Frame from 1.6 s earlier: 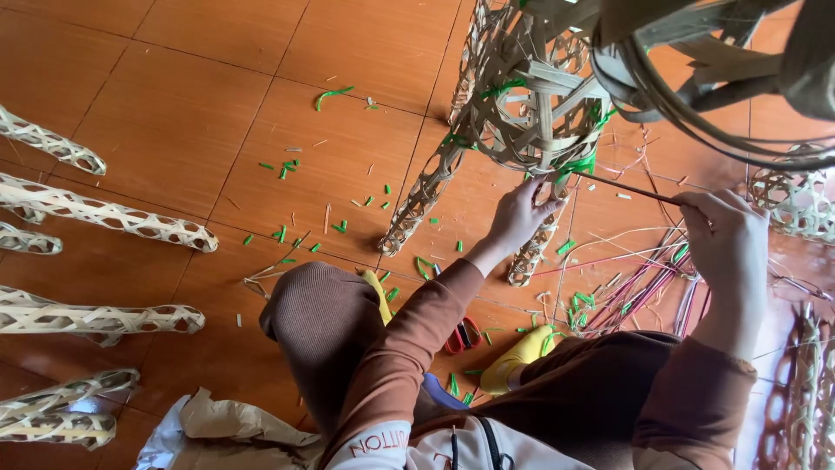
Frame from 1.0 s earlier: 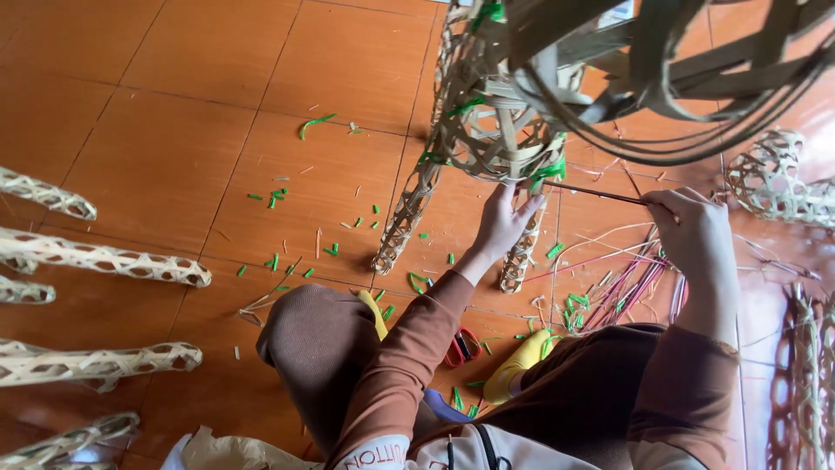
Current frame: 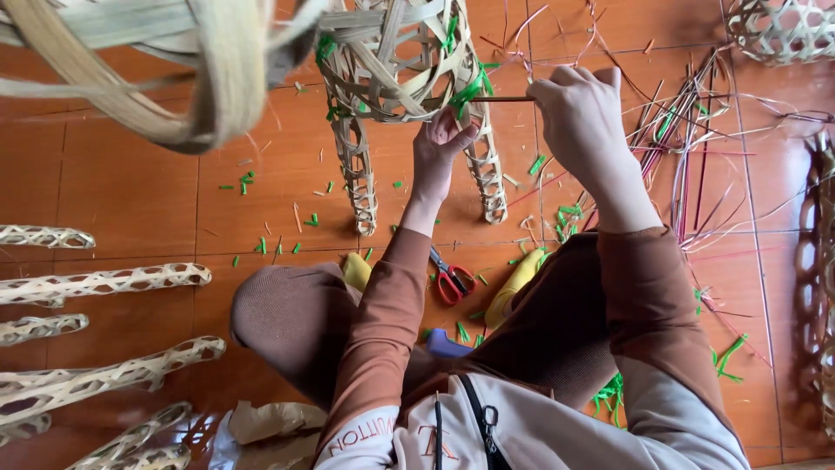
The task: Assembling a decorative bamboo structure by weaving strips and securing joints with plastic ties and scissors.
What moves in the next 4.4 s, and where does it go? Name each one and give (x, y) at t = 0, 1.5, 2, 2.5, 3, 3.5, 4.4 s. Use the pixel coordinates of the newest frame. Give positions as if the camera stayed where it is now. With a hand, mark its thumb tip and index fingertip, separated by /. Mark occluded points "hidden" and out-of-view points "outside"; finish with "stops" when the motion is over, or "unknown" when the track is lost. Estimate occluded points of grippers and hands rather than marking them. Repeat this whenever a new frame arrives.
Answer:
thin reddish bamboo stick: (493, 99) (507, 95) (511, 91) (482, 102) (466, 108) (458, 108) (457, 109)
woven bamboo animal frame with green ties: (394, 52) (405, 37) (423, 37) (426, 35) (427, 36) (422, 37) (421, 32)
left hand: (480, 130)/(457, 101) (424, 119)/(417, 108) (370, 159)/(328, 113) (381, 150)/(366, 112) stops
right hand: (539, 99)/(534, 99) (414, 119)/(425, 109) (436, 111)/(440, 101) (426, 111)/(425, 103) (413, 119)/(407, 111) (409, 120)/(403, 115) (438, 110)/(435, 103)

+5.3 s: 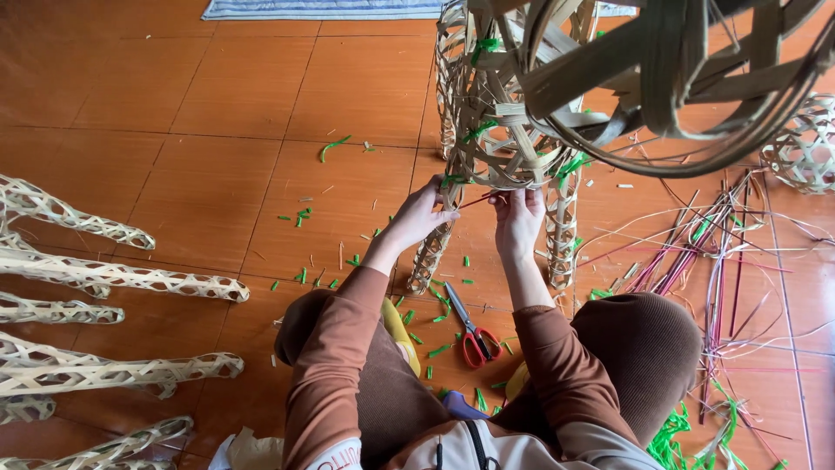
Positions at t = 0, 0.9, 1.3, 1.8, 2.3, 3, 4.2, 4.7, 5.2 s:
left hand: (461, 215)/(453, 183) (466, 205)/(454, 186) (467, 204)/(454, 188) (468, 203)/(453, 185) (469, 203)/(461, 202) (462, 201)/(464, 194) (462, 205)/(455, 186) (447, 196)/(452, 184) (451, 200)/(448, 191)
right hand: (521, 180)/(519, 175) (518, 183)/(515, 178) (499, 184)/(495, 182) (496, 185)/(486, 185) (497, 188)/(492, 188) (502, 189)/(496, 184) (502, 189)/(501, 189) (503, 183)/(499, 181) (498, 189)/(497, 187)

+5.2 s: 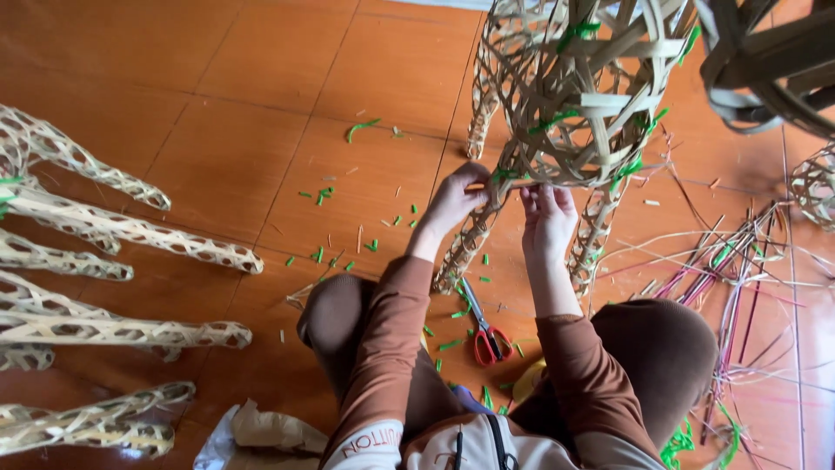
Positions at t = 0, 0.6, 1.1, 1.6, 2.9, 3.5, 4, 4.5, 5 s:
thin reddish bamboo stick: (574, 175) (565, 172) (556, 179) (562, 185) (559, 195) (555, 193) (552, 196) stops
woven bamboo animal frame with green ties: (581, 104) (575, 105) (561, 113) (584, 110) (583, 111) (575, 110) (566, 111) (568, 113) (561, 113)
left hand: (498, 192)/(496, 182) (490, 183)/(490, 177) (477, 177)/(479, 173) (485, 193)/(488, 174) (479, 191)/(483, 181) (477, 187)/(479, 185) (477, 184)/(474, 188) (481, 188)/(478, 188) (473, 190)/(474, 188)
right hand: (548, 185)/(547, 183) (639, 183)/(635, 182) (628, 181)/(625, 178) (642, 188)/(640, 184) (634, 206)/(630, 203) (627, 207)/(620, 203) (621, 211)/(614, 209) stops

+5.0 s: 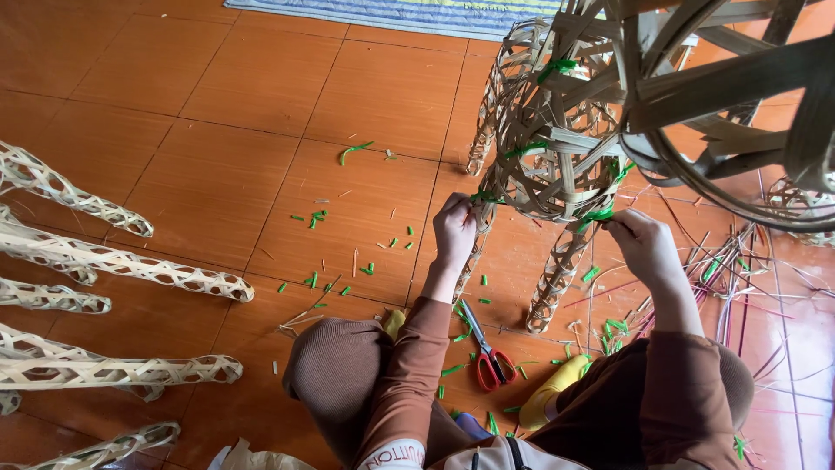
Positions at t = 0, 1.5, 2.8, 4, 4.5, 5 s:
thin reddish bamboo stick: (545, 215) (559, 203) (551, 205) (550, 195) stops
left hand: (471, 209)/(473, 207) (483, 183)/(492, 167) (474, 177)/(491, 178) (470, 174)/(469, 160) (547, 193)/(541, 184) (545, 198)/(544, 200)
right hand: (611, 229)/(607, 225) (563, 226)/(656, 202) (569, 228)/(627, 193) (623, 201)/(617, 193) (575, 216)/(629, 178) (584, 221)/(643, 177)

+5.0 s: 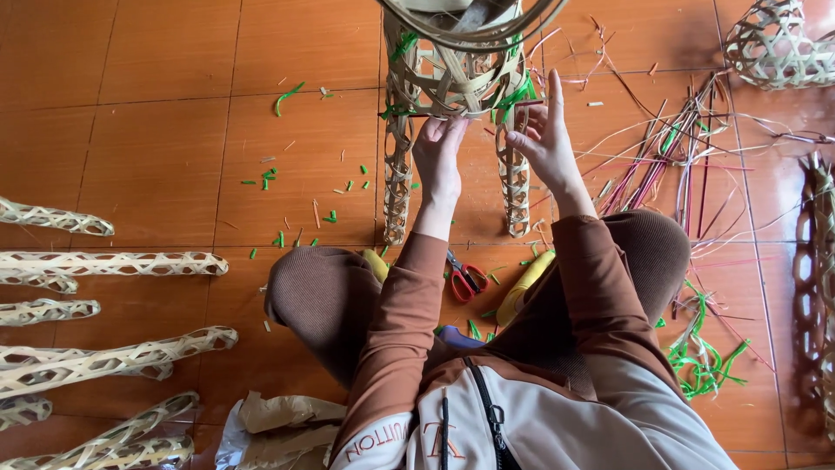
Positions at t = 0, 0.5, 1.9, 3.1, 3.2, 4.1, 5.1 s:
thin reddish bamboo stick: (463, 112) (468, 116) (442, 125) (448, 127) (448, 125) (447, 132) (440, 125)
red-handled scissors: (462, 273) (462, 273) (473, 286) (516, 168) (516, 166) (523, 169) (456, 270)
left hand: (457, 121)/(459, 123) (456, 123)/(457, 131) (452, 129)/(440, 127) (451, 125)/(434, 114) (450, 123)/(431, 112) (456, 126)/(434, 109) (386, 144)/(371, 130)
right hand: (504, 135)/(557, 71) (538, 107)/(535, 99) (463, 290)/(463, 286) (499, 169)/(504, 155) (499, 170)/(504, 152) (504, 172)/(511, 155) (461, 286)/(459, 259)

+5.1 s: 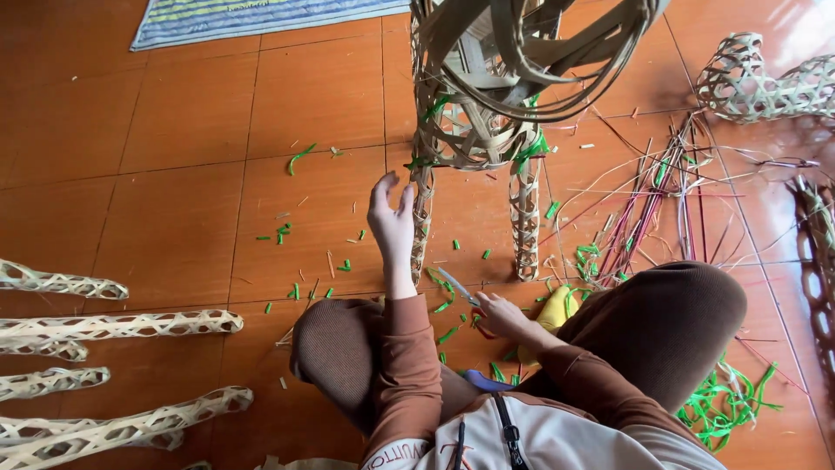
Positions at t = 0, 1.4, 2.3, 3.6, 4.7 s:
thin reddish bamboo stick: (472, 164) (472, 164) (457, 164) hidden (455, 154)
woven bamboo animal frame with green ties: (475, 104) (459, 111) (459, 109) (471, 192) (471, 192)
left hand: (410, 187)/(394, 175) (426, 190)/(384, 160) (427, 184)/(396, 159) (405, 229)/(397, 194) (471, 216)/(470, 212)
right hand: (482, 321)/(476, 293) (518, 170)/(549, 132) (495, 172)/(526, 128) (479, 282)/(480, 281) (463, 229)/(469, 218)

